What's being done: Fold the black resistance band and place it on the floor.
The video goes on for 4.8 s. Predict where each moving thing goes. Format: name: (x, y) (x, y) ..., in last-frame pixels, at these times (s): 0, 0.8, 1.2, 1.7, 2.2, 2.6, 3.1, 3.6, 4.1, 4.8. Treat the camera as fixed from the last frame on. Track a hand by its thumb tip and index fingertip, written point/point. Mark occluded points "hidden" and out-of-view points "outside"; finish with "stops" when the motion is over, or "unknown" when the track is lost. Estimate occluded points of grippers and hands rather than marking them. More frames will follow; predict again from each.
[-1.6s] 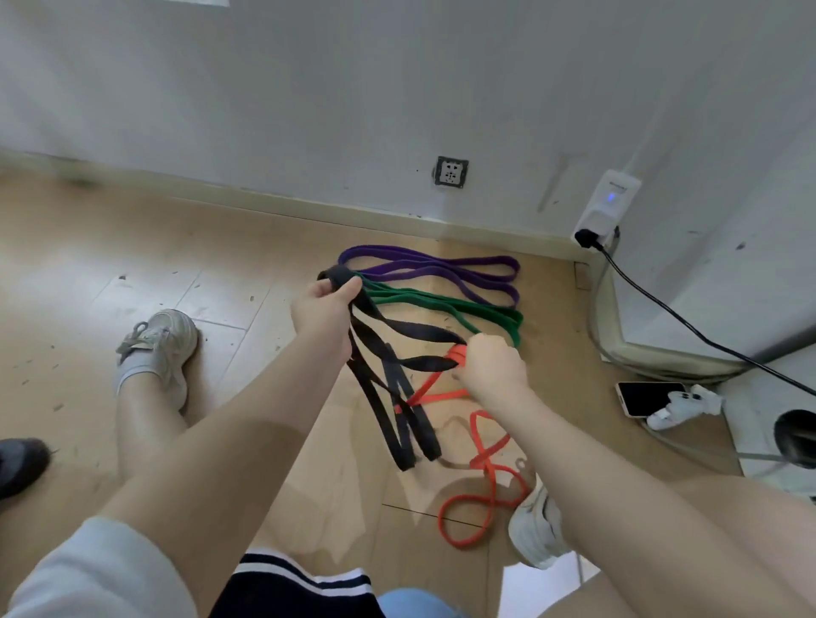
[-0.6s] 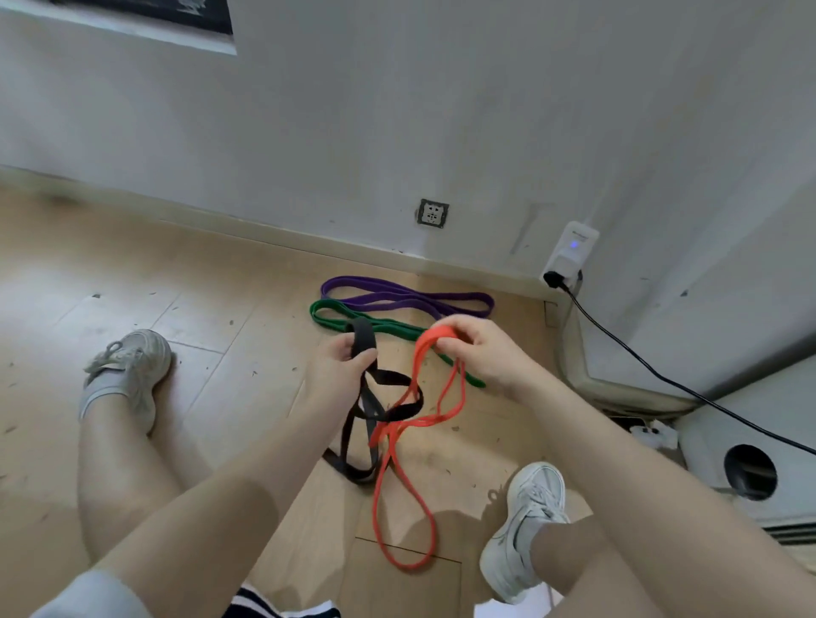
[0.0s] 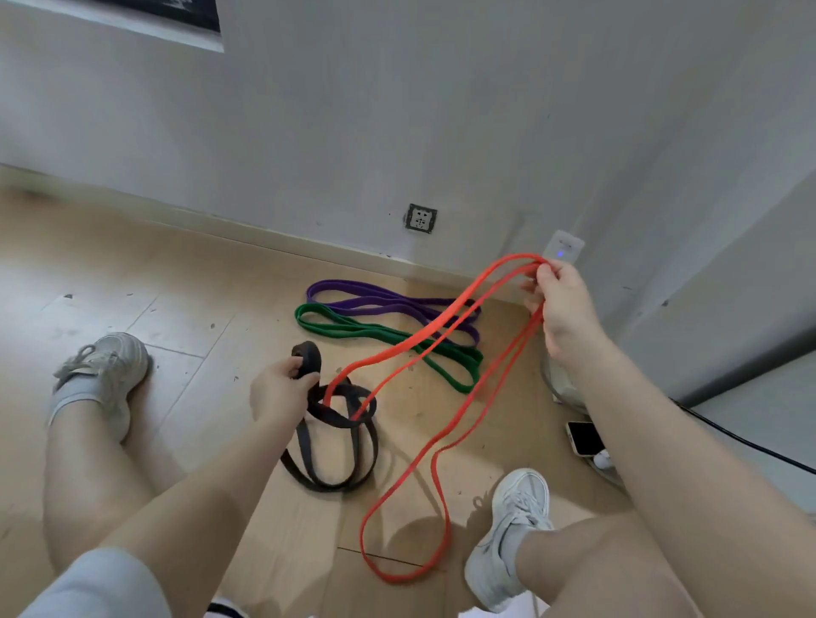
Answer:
black resistance band: (331, 410) (393, 322) (381, 298) (356, 276) (367, 347) (392, 331) (368, 317) (375, 345) (383, 308) (439, 321)
orange resistance band: (453, 382) (425, 487) stops
left hand: (315, 373)/(300, 357) (404, 261)/(413, 242) (376, 247)/(373, 238) (339, 254)/(333, 250) (374, 296)/(392, 292) (409, 337)/(416, 334) (345, 301)/(360, 303) (360, 282)/(382, 282) (321, 306)/(341, 305) (424, 317)/(424, 275)
right hand: (540, 267)/(527, 261) (386, 305)/(389, 279) (432, 337)/(428, 337) (457, 324)/(445, 319) (414, 375)/(409, 339) (406, 349)/(404, 342) (433, 345)/(409, 326) (381, 387)/(378, 345) (437, 344)/(442, 338) (423, 289)/(388, 262)

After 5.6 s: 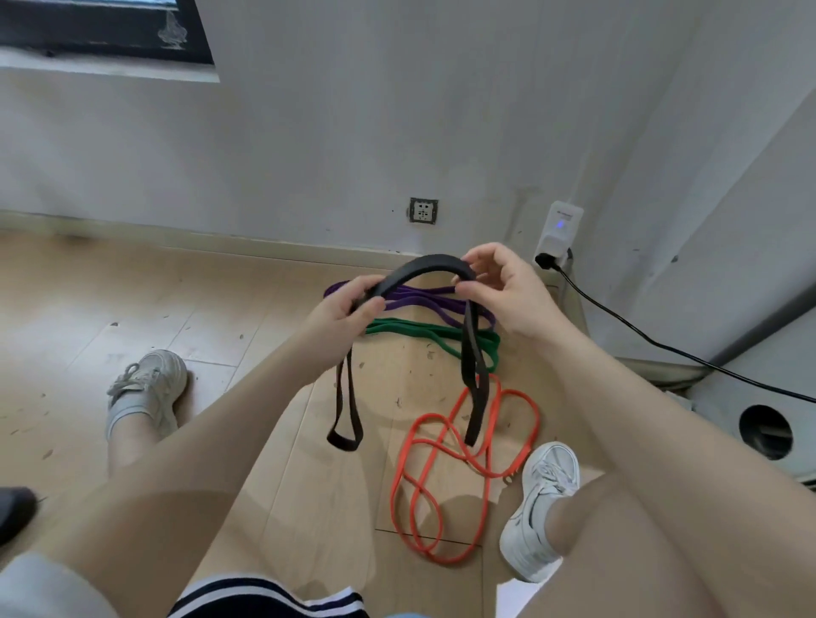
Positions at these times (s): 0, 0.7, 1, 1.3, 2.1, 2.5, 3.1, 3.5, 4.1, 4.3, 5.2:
black resistance band: (427, 268) (410, 334) (397, 338) (401, 365) (406, 318) (397, 308) (380, 347) (366, 357) (382, 356) (380, 358) (387, 357)
left hand: (385, 298)/(399, 283) (413, 285)/(411, 252) (404, 277)/(404, 262) (406, 293)/(398, 284) (415, 230)/(402, 225) (324, 227)/(312, 231) (311, 332)/(303, 327) (302, 340)/(304, 340) (365, 365)/(375, 354) (381, 378)/(396, 362) (387, 382)/(392, 371)
right hand: (453, 282)/(457, 262) (412, 269)/(410, 243) (407, 269)/(408, 246) (401, 280)/(405, 258) (385, 330)/(409, 286) (416, 336)/(425, 310) (395, 339)/(391, 333) (370, 351)/(375, 347) (421, 364)/(426, 357) (445, 384)/(446, 386) (427, 398)/(442, 387)

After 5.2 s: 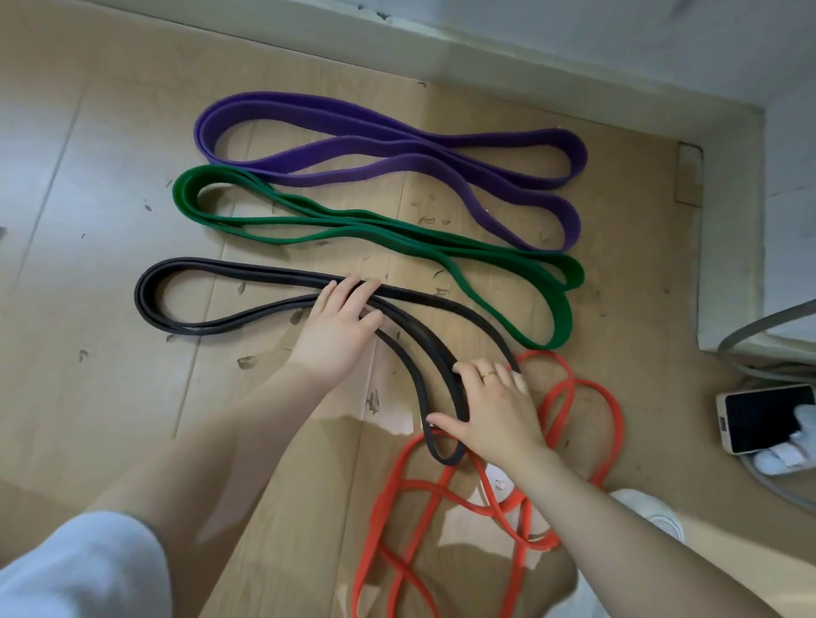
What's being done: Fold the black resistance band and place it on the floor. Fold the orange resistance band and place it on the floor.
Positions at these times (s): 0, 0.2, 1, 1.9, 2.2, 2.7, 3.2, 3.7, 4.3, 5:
black resistance band: (351, 293) (352, 303) (355, 301) (366, 342) stops
orange resistance band: (478, 503) (478, 503) (477, 499) (476, 536) outside hidden hidden hidden hidden hidden
left hand: (351, 346)/(361, 330) (358, 329)/(375, 294) (436, 346)/(481, 305) (468, 404)/(467, 370) outside unknown
right hand: (429, 409)/(455, 367) (448, 385)/(463, 358) (554, 393)/(555, 375) (596, 530)/(595, 533) outside unknown

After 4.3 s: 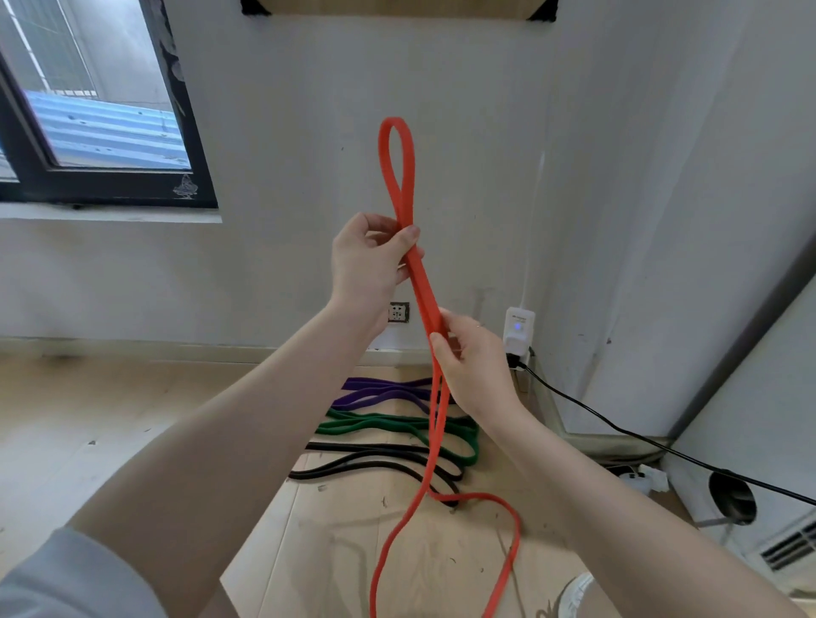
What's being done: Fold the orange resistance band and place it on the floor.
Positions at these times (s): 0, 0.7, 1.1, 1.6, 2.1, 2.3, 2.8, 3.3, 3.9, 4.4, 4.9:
orange resistance band: (437, 376) (414, 440) (409, 436) (411, 429) (416, 434) (408, 430) (407, 427) (414, 395) (394, 422) (417, 434) (429, 369)
left hand: (413, 229)/(402, 229) (409, 368)/(430, 382) (418, 382)/(429, 364) (417, 325)/(408, 323) (408, 325)/(402, 329) (403, 329)/(395, 330) (393, 331)/(409, 351) (414, 376)/(410, 353) (406, 359)/(411, 340) (402, 393)/(395, 380) (402, 328)/(404, 321)
right hand: (431, 327)/(422, 307) (428, 334)/(424, 336) (428, 322)/(427, 325) (399, 400)/(415, 365) (404, 382)/(407, 374) (403, 390)/(406, 379) (416, 357)/(413, 356) (447, 316)/(447, 318) (407, 359)/(399, 338) (413, 346)/(404, 340) (470, 328)/(458, 315)

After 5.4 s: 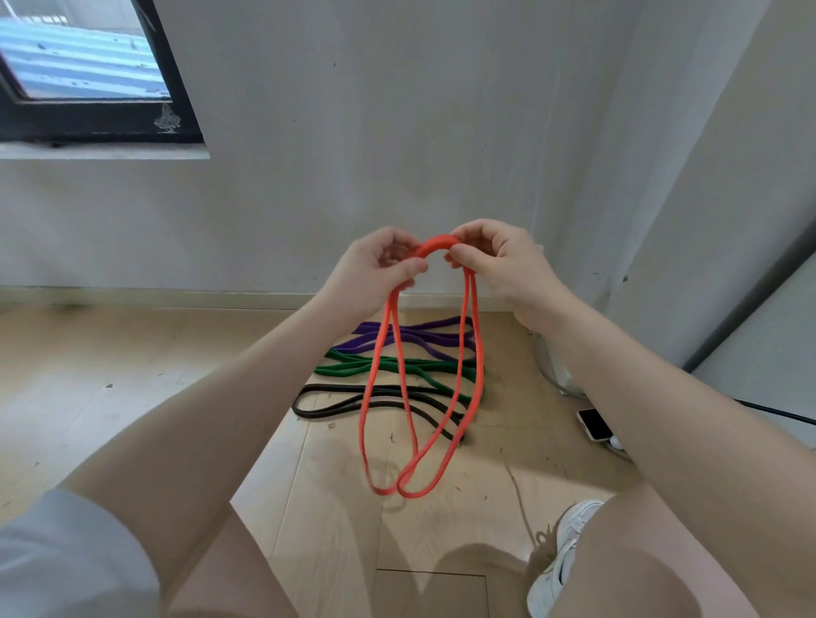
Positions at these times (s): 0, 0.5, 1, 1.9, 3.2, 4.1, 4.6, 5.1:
orange resistance band: (427, 350) (437, 354) (417, 353) (391, 428) (396, 456) (390, 457) (388, 473) (392, 470)
left hand: (424, 263)/(426, 252) (436, 286)/(431, 282) (424, 265)/(425, 261) (336, 414)/(335, 411) (379, 467)/(384, 454) (361, 470)/(368, 457) (357, 481)/(362, 483) (372, 471)/(373, 480)
right hand: (448, 246)/(444, 241) (439, 260)/(431, 256) (425, 297)/(433, 276) (406, 433)/(404, 425) (498, 459)/(494, 456) (506, 495)/(476, 464) (483, 473)/(475, 468) (465, 466)/(457, 462)

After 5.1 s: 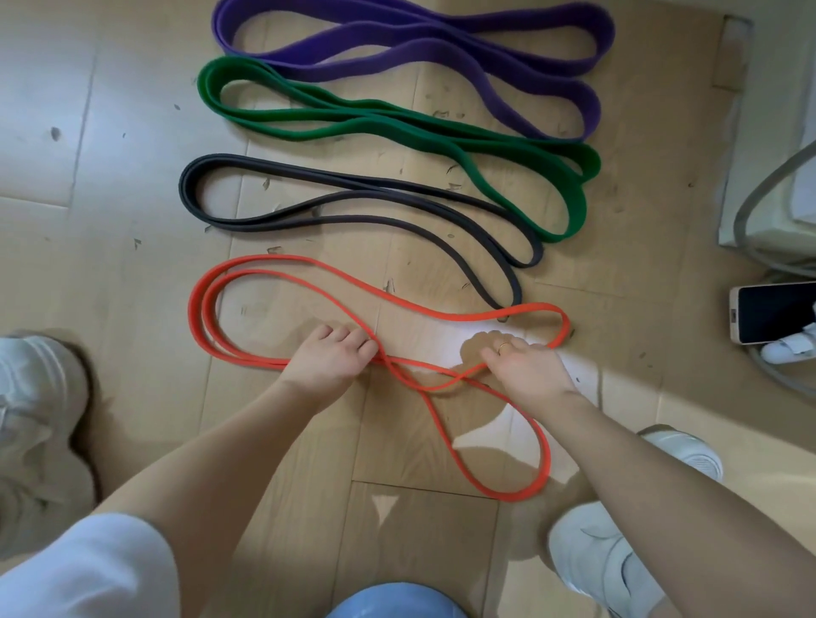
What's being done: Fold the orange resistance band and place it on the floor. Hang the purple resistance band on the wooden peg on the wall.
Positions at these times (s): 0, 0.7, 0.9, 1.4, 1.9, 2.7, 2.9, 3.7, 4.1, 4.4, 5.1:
orange resistance band: (383, 350) (382, 338) (382, 323) (392, 319) (389, 322) (386, 328) (391, 328) (393, 318) (402, 436) stops
left hand: (347, 360)/(350, 362) (331, 379)/(347, 357) (332, 352)/(346, 329) (358, 319)/(377, 301) (441, 351)/(450, 348) (420, 387)/(438, 361) (439, 374)/(429, 315) (354, 317)/(370, 288) (165, 356)/(191, 288) unknown
right hand: (507, 359)/(493, 341) (559, 432)/(544, 406) (574, 379)/(560, 359) (500, 343)/(493, 306) (570, 342)/(574, 335) (586, 367)/(590, 365) (512, 366)/(535, 324) (494, 368)/(506, 337) (543, 497)/(526, 429) outside/(508, 583) outside

